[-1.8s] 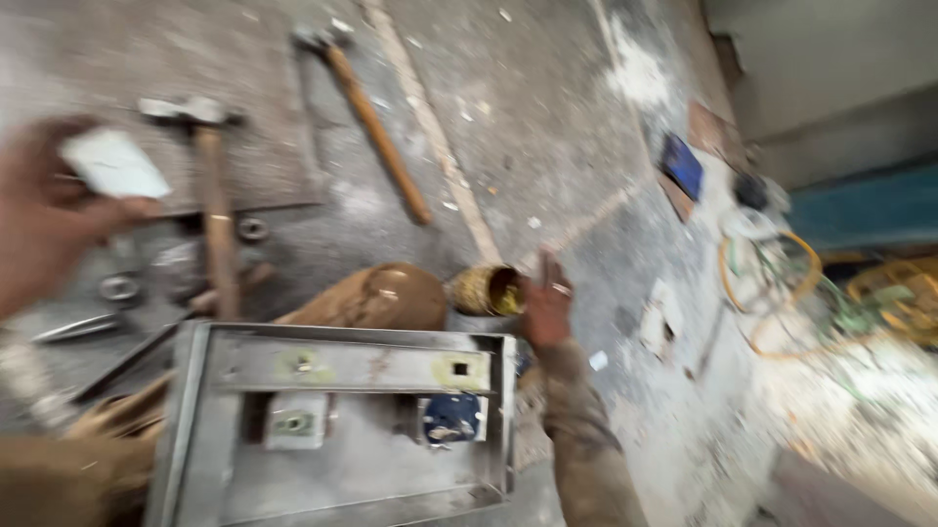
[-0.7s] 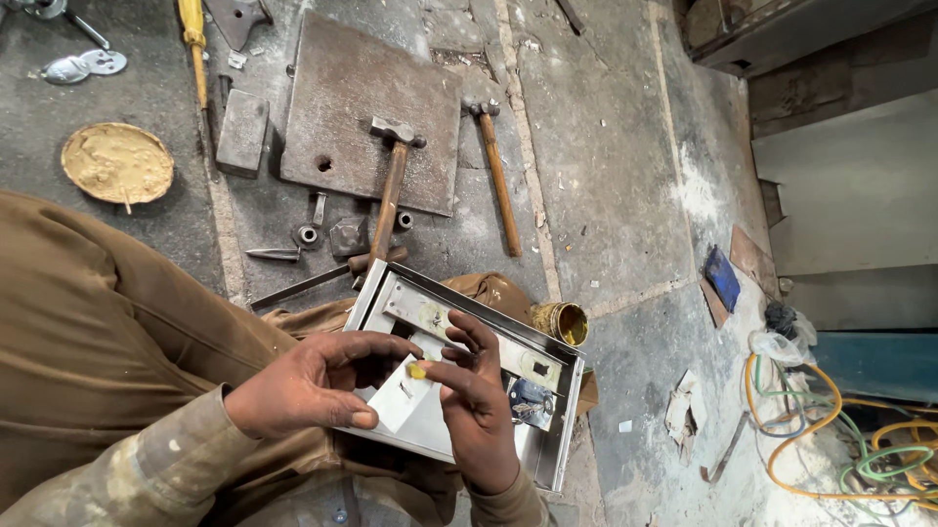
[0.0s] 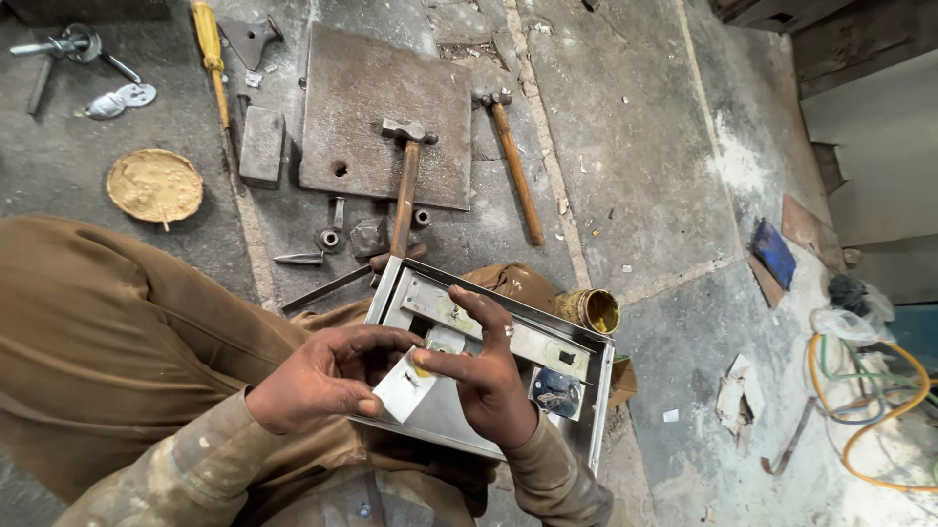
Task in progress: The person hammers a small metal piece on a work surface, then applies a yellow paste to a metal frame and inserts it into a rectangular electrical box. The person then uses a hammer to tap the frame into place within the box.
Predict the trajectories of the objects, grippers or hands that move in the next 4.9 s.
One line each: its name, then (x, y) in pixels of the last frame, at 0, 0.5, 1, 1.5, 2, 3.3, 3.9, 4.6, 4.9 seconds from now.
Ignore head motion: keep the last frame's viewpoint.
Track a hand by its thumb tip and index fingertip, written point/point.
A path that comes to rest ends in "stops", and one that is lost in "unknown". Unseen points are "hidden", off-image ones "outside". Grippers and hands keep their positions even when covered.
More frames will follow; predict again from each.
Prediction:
small slotted metal plate: (406, 384) (424, 371) (424, 377) (425, 373) (413, 363) (436, 370) (406, 362) (409, 357) (405, 365)
left hand: (375, 408)/(417, 347) (403, 407)/(423, 334) (407, 410)/(426, 338) (407, 408)/(427, 334) (391, 386)/(412, 329) (437, 413)/(417, 348) (397, 408)/(396, 339) (392, 417)/(388, 353) (395, 415)/(393, 349)
right hand: (447, 360)/(415, 364) (469, 383)/(421, 404) (467, 393)/(454, 420) (489, 386)/(458, 366) (445, 398)/(429, 415) (535, 371)/(479, 302) (470, 425)/(442, 357) (457, 435)/(414, 374) (478, 430)/(418, 371)

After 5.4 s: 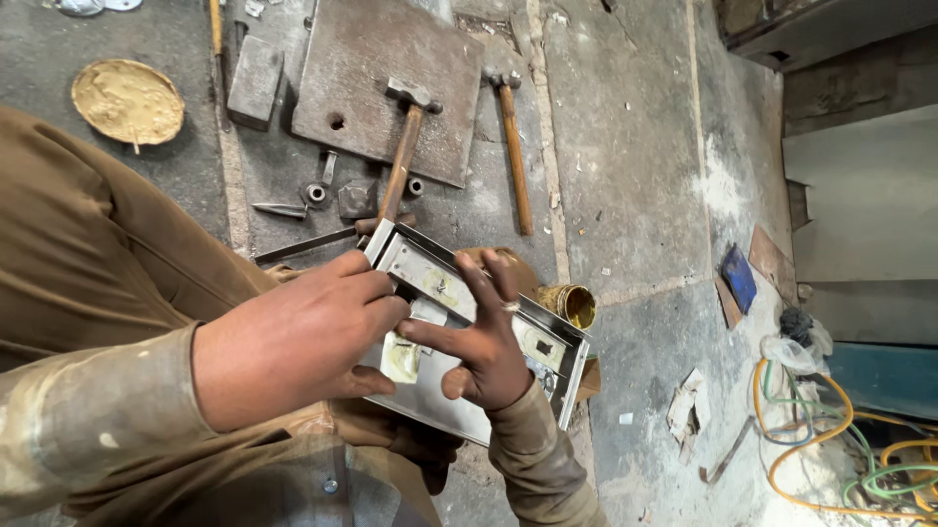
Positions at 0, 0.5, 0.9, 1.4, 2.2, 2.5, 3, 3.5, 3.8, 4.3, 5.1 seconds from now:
small slotted metal plate: (400, 356) (405, 337) (412, 369) (424, 351) (463, 351) (436, 352) (447, 356) (416, 335) (428, 348) (424, 338) (427, 357)
left hand: (380, 397)/(403, 322) (382, 392)/(394, 317) (386, 405)/(410, 336) (409, 394)/(424, 311) (461, 392)/(450, 322) (442, 391)/(432, 305) (451, 401)/(444, 323) (415, 373)/(405, 303) (424, 389)/(419, 326) (412, 388)/(417, 317) (409, 401)/(410, 334)
right hand: (454, 402)/(412, 332) (449, 427)/(396, 360) (455, 408)/(409, 347) (470, 429)/(447, 322) (532, 408)/(514, 315) (563, 361)/(533, 279) (514, 424)/(505, 316) (469, 353)/(476, 344) (460, 345)/(450, 344) (470, 350)/(437, 353) (475, 318)/(419, 334)

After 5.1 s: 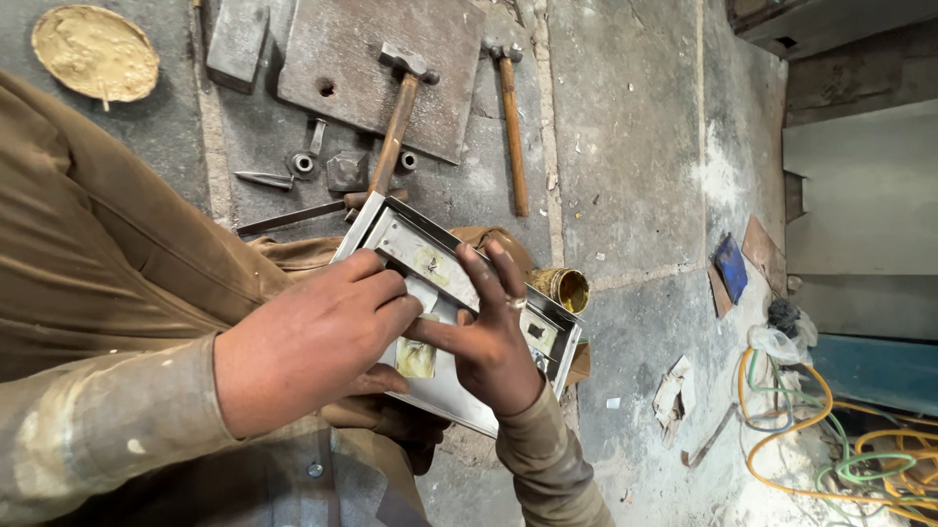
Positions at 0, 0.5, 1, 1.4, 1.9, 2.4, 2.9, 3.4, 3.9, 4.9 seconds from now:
small slotted metal plate: (416, 353) (511, 323) (541, 352) (544, 347) (559, 352) stops
rectangular steel box with blue lock: (447, 322) (447, 322) (447, 322) (447, 322) (447, 322) (447, 322) (447, 322) (447, 322) (459, 356) (480, 356)
ball-peen hammer with orange wooden handle: (513, 127) (513, 127) (513, 127) (513, 127) (513, 127) (513, 127) (513, 127) (513, 127) (513, 127) (639, 172)
left hand: (396, 395)/(400, 326) (467, 329)/(528, 315) (510, 349)/(542, 361) (511, 341)/(531, 355) (525, 304)/(586, 324) (349, 262)/(380, 202) (103, 347)/(92, 280) (142, 230)/(134, 166) (360, 282)/(351, 245) (310, 161)/(300, 163)
right hand: (469, 310)/(410, 325) (613, 398)/(637, 373) (559, 426)/(576, 404) (557, 385)/(574, 359) (540, 341)/(581, 330) (539, 379)/(576, 364) (502, 349)/(521, 335) (554, 391)/(561, 377) (637, 341)/(651, 314) (618, 271)/(657, 236)

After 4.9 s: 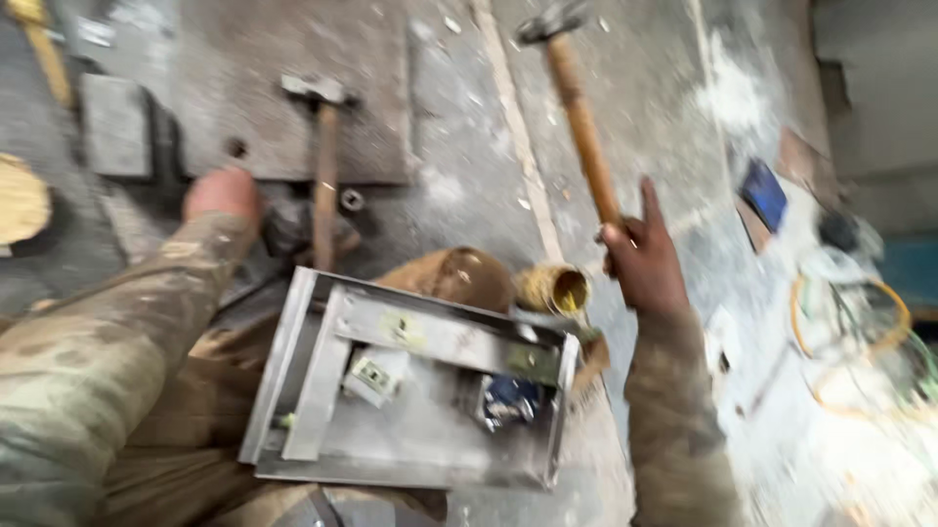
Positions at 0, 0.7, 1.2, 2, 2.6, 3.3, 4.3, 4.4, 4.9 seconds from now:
rectangular steel box with blue lock: (415, 389) (415, 389) (415, 389) (415, 389) (415, 389) (419, 365) (369, 354) (370, 345) (384, 344)
ball-peen hammer with orange wooden handle: (585, 139) (656, 505) (587, 491) (575, 476) (660, 494) (581, 456) (538, 400) (554, 399) (537, 408)
short steel chisel: hidden (352, 213) (544, 341) (544, 347) (205, 148) (190, 191) stops
left hand: (246, 184)/(238, 188) (352, 220)/(378, 214) (521, 342)/(527, 337) (524, 347)/(525, 347) (250, 225)/(254, 215) (321, 352)/(277, 238) (297, 326)/(260, 239) stops
right hand: (605, 238)/(648, 184) (632, 496)/(626, 461) (572, 478)/(591, 434) (574, 465)/(594, 428) (618, 462)/(643, 436) (572, 425)/(585, 405) (563, 412)/(575, 359) (570, 412)/(585, 362) (546, 423)/(570, 380)

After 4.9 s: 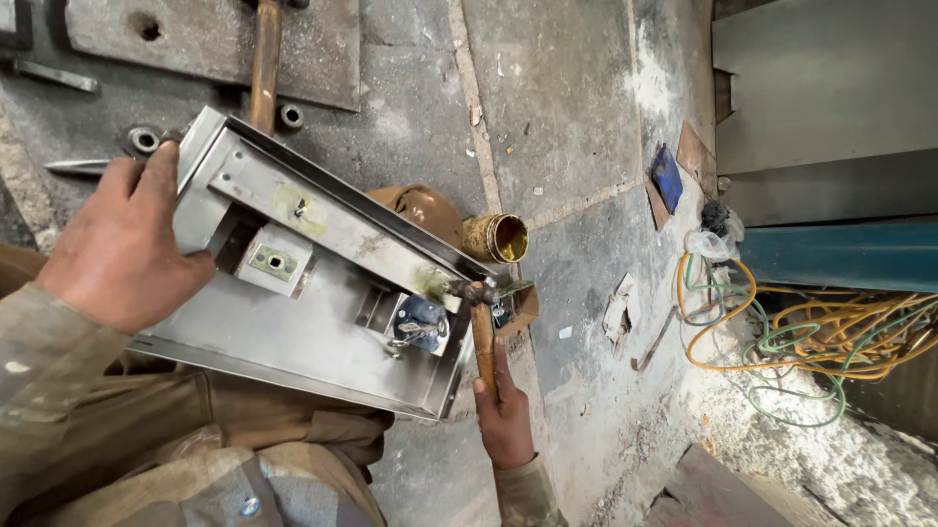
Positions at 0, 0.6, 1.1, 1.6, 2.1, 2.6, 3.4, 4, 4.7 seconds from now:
rectangular steel box with blue lock: (319, 281) (311, 280) (313, 285) (307, 283) (301, 286) (303, 283) (295, 282) (340, 307) (629, 344)
ball-peen hammer with orange wooden handle: (484, 356) (502, 357) (526, 377) (505, 344) (496, 344) (489, 362) (497, 354) (526, 388) (593, 482)
left hand: (205, 260)/(157, 140) (178, 189)/(132, 135) (179, 185)/(167, 152) (180, 190)/(168, 156) (229, 293)/(147, 162) (201, 276)/(146, 146) (164, 180)/(162, 144) (378, 193)/(367, 163) (486, 321)/(527, 219)
right hand: (485, 380)/(510, 338) (484, 381)/(509, 340) (500, 382)/(528, 338) (497, 372)/(510, 321) (495, 372)/(514, 325) (480, 384)/(507, 345) (482, 377)/(504, 331) (496, 401)/(530, 378) (490, 405)/(443, 397)

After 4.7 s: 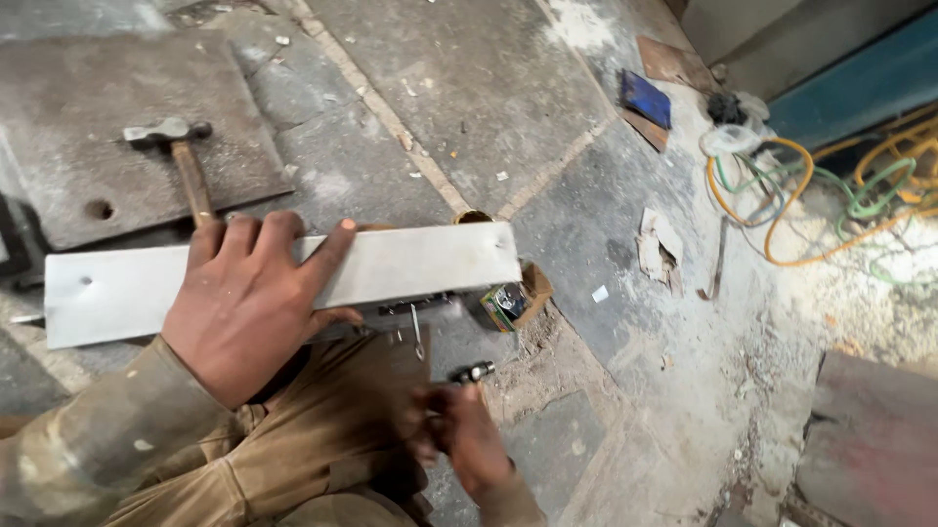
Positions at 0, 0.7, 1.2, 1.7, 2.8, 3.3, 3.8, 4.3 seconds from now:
rectangular steel box with blue lock: (286, 285) (314, 296) (309, 292) (301, 296) (9, 310) hidden outside outside
bunch of keys: (418, 337) (418, 337) (418, 337) (418, 327) (383, 228) outside outside outside
left hand: (356, 316)/(347, 215) (377, 325)/(365, 224) (376, 319)/(359, 219) (370, 322)/(345, 220) outside unknown
right hand: (475, 388)/(432, 398) (336, 315)/(332, 330) (294, 327)/(277, 353) (421, 333)/(413, 350) (280, 235)/(291, 208) outside outside outside

